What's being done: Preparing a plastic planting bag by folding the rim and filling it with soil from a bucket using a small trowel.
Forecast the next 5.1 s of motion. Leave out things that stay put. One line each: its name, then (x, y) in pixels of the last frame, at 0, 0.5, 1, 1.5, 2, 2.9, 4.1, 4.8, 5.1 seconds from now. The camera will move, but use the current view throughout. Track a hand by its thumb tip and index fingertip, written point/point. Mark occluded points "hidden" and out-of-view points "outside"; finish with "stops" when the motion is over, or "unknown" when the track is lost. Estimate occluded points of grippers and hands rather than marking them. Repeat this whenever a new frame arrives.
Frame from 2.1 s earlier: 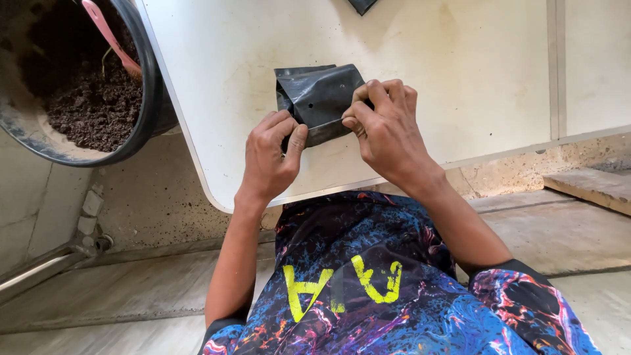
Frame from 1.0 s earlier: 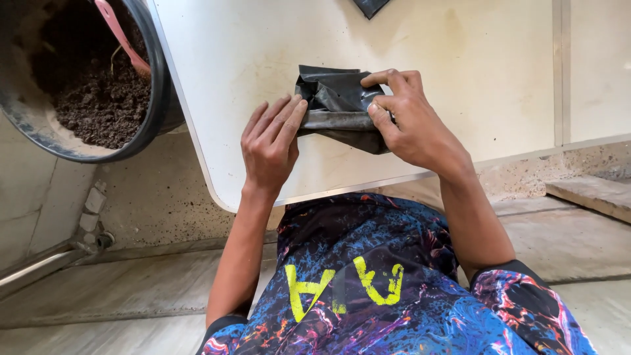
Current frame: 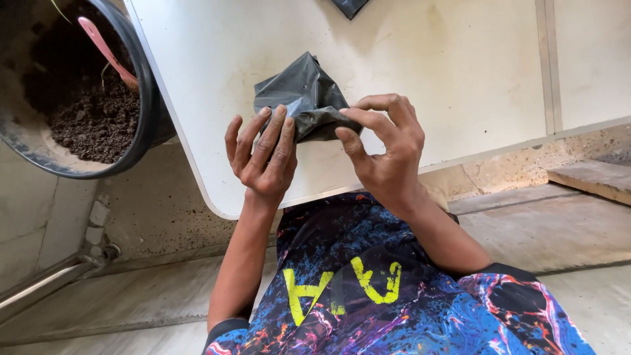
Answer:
black plastic planting bag: (304, 99) (301, 101) (302, 107) (316, 119) (298, 96) (321, 131) (302, 107) (304, 102) (316, 93)
left hand: (289, 126)/(299, 118) (282, 124)/(293, 117) (279, 127)/(292, 118) (301, 126)/(315, 118) (293, 123)/(303, 118) (286, 117)/(302, 111) (275, 122)/(278, 105) (242, 119)/(247, 98) (255, 113)/(247, 93)
right hand: (340, 124)/(343, 109) (348, 117)/(348, 115) (343, 113)/(347, 123) (347, 113)/(359, 139) (340, 115)/(347, 89) (354, 115)/(338, 108) (337, 129)/(328, 130) (362, 107)/(349, 91) (385, 83)/(385, 67)

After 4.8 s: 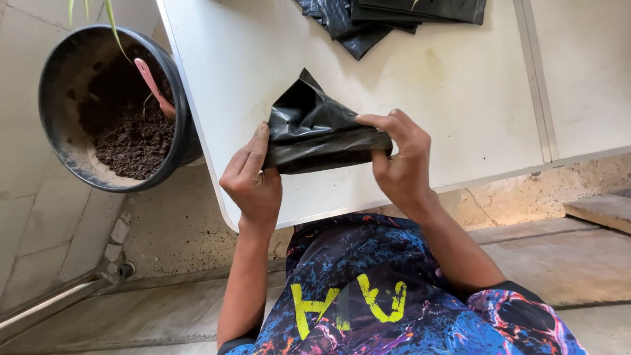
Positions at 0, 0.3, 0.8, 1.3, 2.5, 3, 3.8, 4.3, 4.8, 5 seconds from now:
black plastic planting bag: (317, 128) (328, 121) (325, 127) (336, 126) (332, 78) (329, 80) (320, 84) (329, 81) (327, 76) (325, 78)
left hand: (265, 141)/(270, 124) (275, 137)/(270, 119) (292, 143)/(289, 130) (300, 142)/(308, 127) (294, 107)/(285, 85) (299, 111)/(295, 83) (285, 105)/(277, 89) (292, 104)/(290, 85) (297, 101)/(300, 94) (302, 97)/(299, 88)
right hand: (369, 133)/(357, 120) (388, 114)/(387, 100) (369, 126)/(364, 124) (372, 120)/(361, 117) (383, 56)/(373, 45) (376, 63)/(367, 55) (372, 67)/(371, 52) (380, 59)/(375, 51) (363, 76)/(358, 73) (360, 70)/(353, 68)

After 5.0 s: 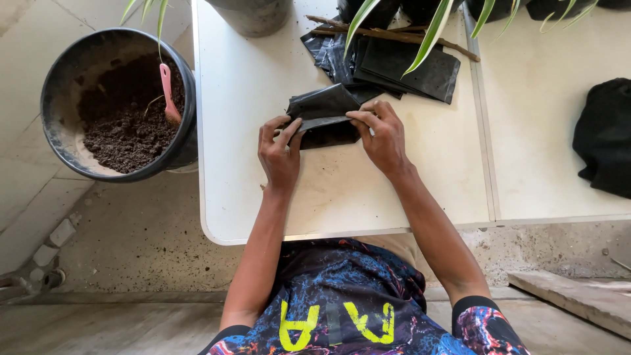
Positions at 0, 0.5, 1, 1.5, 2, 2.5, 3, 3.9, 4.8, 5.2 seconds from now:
black plastic planting bag: (323, 116) (328, 127) (333, 135) (350, 140) (351, 147) (333, 136) (315, 136) (319, 165) (326, 166) (332, 176)
left hand: (301, 128)/(301, 119) (297, 124)/(302, 130) (318, 149)/(322, 131) (348, 151)/(358, 136) (352, 157)/(368, 145) (357, 148)/(371, 137) (351, 146)/(356, 146) (318, 144)/(323, 145) (333, 146)/(335, 146) (332, 152)/(331, 153)
right hand: (353, 117)/(347, 114) (366, 111)/(359, 103) (365, 113)/(358, 100) (370, 127)/(361, 110) (373, 134)/(361, 114) (366, 155)/(371, 125) (352, 163)/(359, 132) (355, 167)/(341, 133) (348, 154)/(359, 134) (354, 155)/(353, 139)

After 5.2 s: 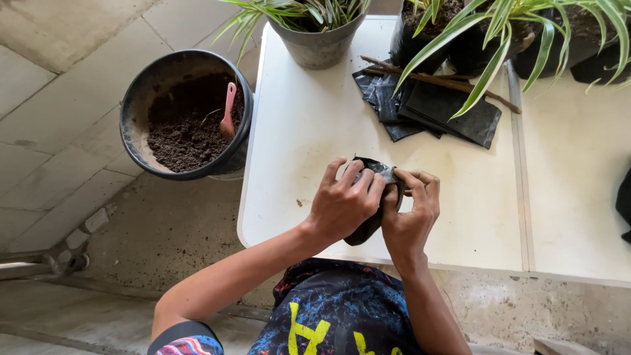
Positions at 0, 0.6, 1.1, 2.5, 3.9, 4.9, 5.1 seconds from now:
left hand: (374, 177)/(373, 178) (378, 172)/(384, 167) (380, 170)/(386, 172) (355, 174)/(366, 177) (339, 170)/(357, 163) (327, 186)/(337, 178) (342, 189)/(352, 176)
right hand: (395, 183)/(396, 168) (411, 181)/(408, 173) (411, 186)/(417, 164) (404, 202)/(398, 189) (417, 203)/(409, 181) (401, 205)/(390, 185) (395, 202)/(391, 187)

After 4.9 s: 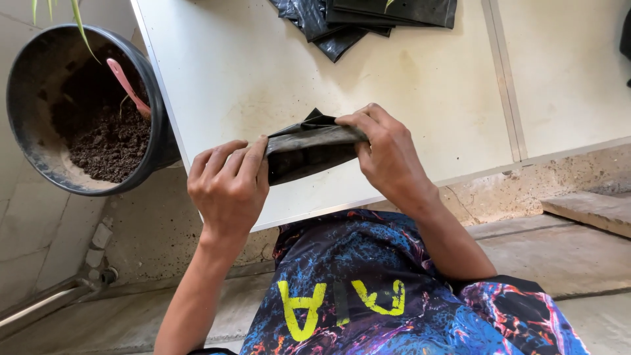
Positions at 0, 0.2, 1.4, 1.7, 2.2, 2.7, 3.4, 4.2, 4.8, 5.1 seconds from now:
left hand: (258, 153)/(264, 141) (278, 149)/(280, 132) (260, 144)/(267, 128) (283, 150)/(273, 130) (305, 161)/(299, 147) (282, 155)/(289, 131) (283, 148)/(286, 143) (286, 146)/(285, 138) (275, 143)/(283, 134) (290, 153)/(282, 135)
right hand: (355, 140)/(334, 123) (346, 140)/(334, 127) (335, 139)/(333, 115) (342, 140)/(332, 115) (335, 146)/(324, 116) (324, 143)/(326, 133) (347, 161)/(348, 129) (340, 154)/(338, 115) (326, 151)/(338, 124) (330, 156)/(333, 120)

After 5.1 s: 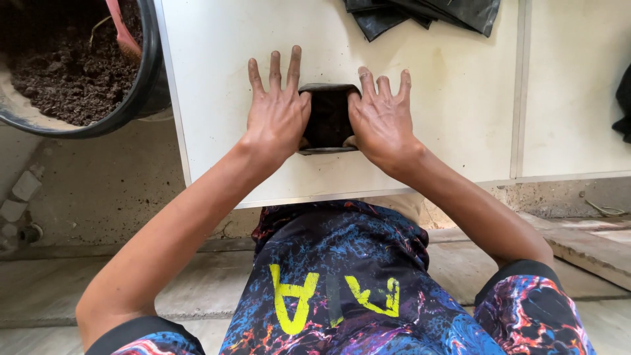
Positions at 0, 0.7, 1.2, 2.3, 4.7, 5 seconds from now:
black plastic planting bag: (328, 118) (290, 102) (233, 88) (239, 87) stops
small pink trowel: (121, 28) (121, 28) (121, 28) (23, 21) (59, 29) (2, 20)
left hand: (305, 130)/(298, 108) (251, 127)/(256, 68) (200, 86)/(189, 60) outside unknown
right hand: (346, 140)/(358, 103) (314, 129)/(305, 69) (253, 109)/(237, 52) outside (64, 26)/(66, 32) (9, 16)/(22, 29)

